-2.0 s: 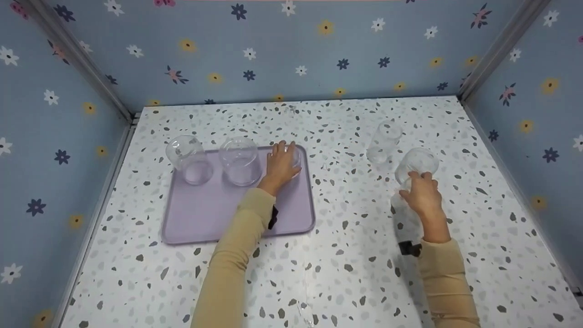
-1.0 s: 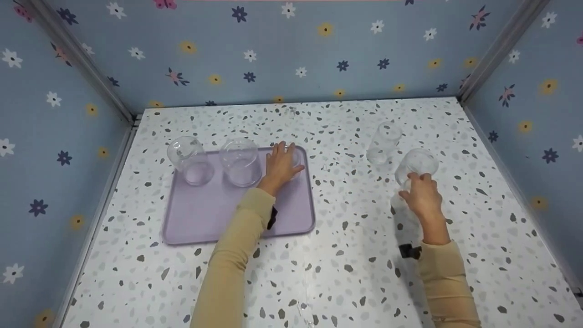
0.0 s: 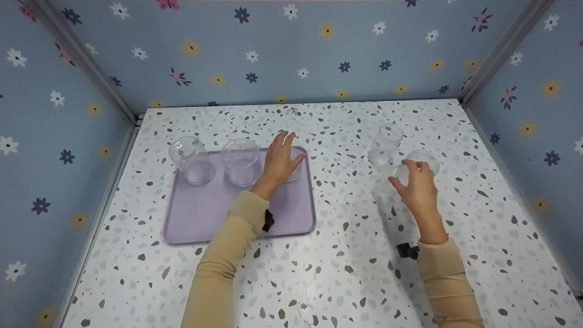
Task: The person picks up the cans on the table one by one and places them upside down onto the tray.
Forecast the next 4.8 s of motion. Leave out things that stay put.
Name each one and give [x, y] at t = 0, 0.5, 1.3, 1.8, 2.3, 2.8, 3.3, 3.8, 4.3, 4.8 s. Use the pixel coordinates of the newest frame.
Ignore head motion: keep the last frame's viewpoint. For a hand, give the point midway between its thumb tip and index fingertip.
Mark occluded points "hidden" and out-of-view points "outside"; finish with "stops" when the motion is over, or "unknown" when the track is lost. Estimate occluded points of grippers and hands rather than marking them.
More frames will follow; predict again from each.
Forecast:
small clear plastic can: [396, 180] [383, 164] [360, 164] [346, 168] [335, 170] [329, 171] [326, 171] [322, 172] [311, 177] [293, 185]
left hand: [293, 140] [294, 140] [297, 143] [300, 145] [303, 151] [305, 155] [305, 158] [302, 160] [297, 165] [284, 172]
right hand: [390, 166] [385, 155] [371, 154] [356, 153] [343, 154] [336, 155] [333, 155] [331, 155] [335, 153] [350, 139]

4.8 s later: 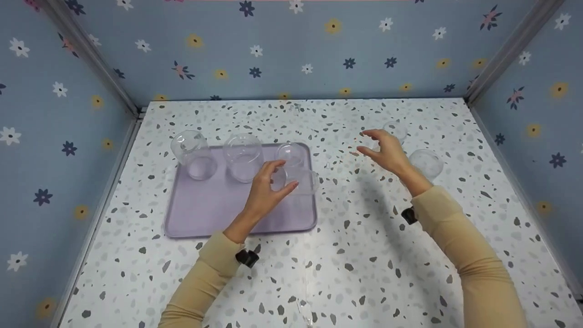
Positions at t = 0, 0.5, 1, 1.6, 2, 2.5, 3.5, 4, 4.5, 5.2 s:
small clear plastic can: [295, 181] [278, 188] [267, 189] [249, 193] [237, 193] [224, 193] [199, 195] [191, 197] stops
left hand: [286, 168] [275, 169] [266, 172] [248, 173] [236, 174] [224, 174] [197, 175] [190, 177] [190, 179] [190, 173]
right hand: [353, 136] [371, 126] [379, 123] stops

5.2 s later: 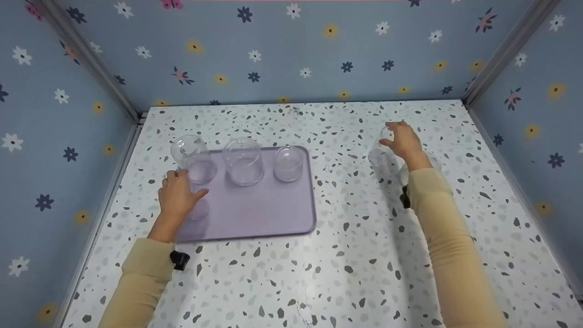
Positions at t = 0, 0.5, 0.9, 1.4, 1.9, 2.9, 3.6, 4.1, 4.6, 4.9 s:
tall narrow clear plastic can: [385, 146] [381, 143] [377, 141] [368, 141] [361, 145] [341, 157] [333, 164] [327, 168] stops
left hand: [190, 177] [204, 170] [214, 167] [228, 161] [241, 155] [265, 153] [284, 153] [291, 155] [295, 160] [296, 162]
right hand: [377, 129] [374, 125] [373, 123] [370, 128] [366, 132] [352, 146] [350, 153] [347, 156] stops

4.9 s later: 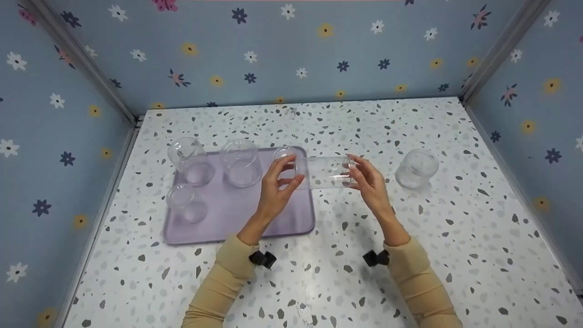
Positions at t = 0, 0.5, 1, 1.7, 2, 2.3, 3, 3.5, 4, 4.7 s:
tall narrow clear plastic can: [322, 172] [319, 174] [301, 177] [277, 188] [267, 193] [259, 194] [245, 198] [238, 199] stops
left hand: [293, 162] [290, 164] [281, 164] [268, 171] [261, 174] [255, 176] [243, 180] [238, 183] stops
right hand: [344, 159] [340, 160] [349, 163] [366, 156] [373, 154] [380, 155] [397, 156] [403, 154] stops

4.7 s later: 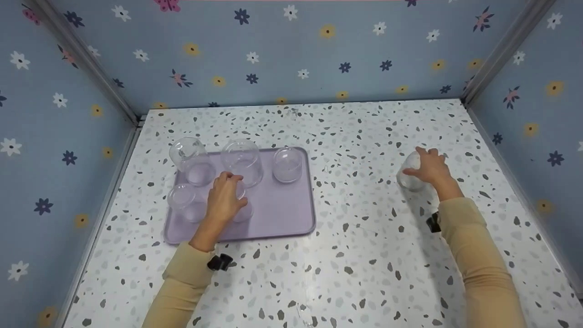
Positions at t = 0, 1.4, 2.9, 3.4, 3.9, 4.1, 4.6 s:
wide clear plastic can: [418, 170] [397, 162] [348, 164] [334, 173] [329, 181] [326, 183] [323, 186]
left hand: [236, 185] [246, 169] [281, 164] [289, 162] [296, 168] [299, 170] [302, 173]
right hand: [404, 155] [386, 149] [348, 154] [341, 161] [336, 167] stops

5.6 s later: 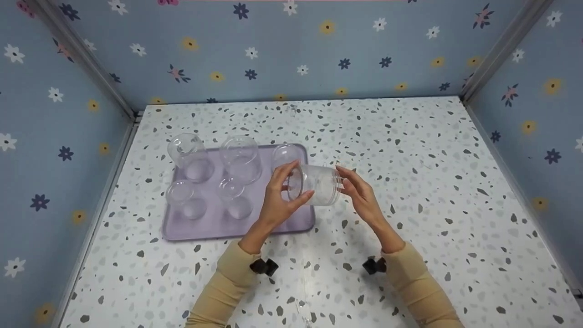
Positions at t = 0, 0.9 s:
wide clear plastic can: [315, 185] [296, 192]

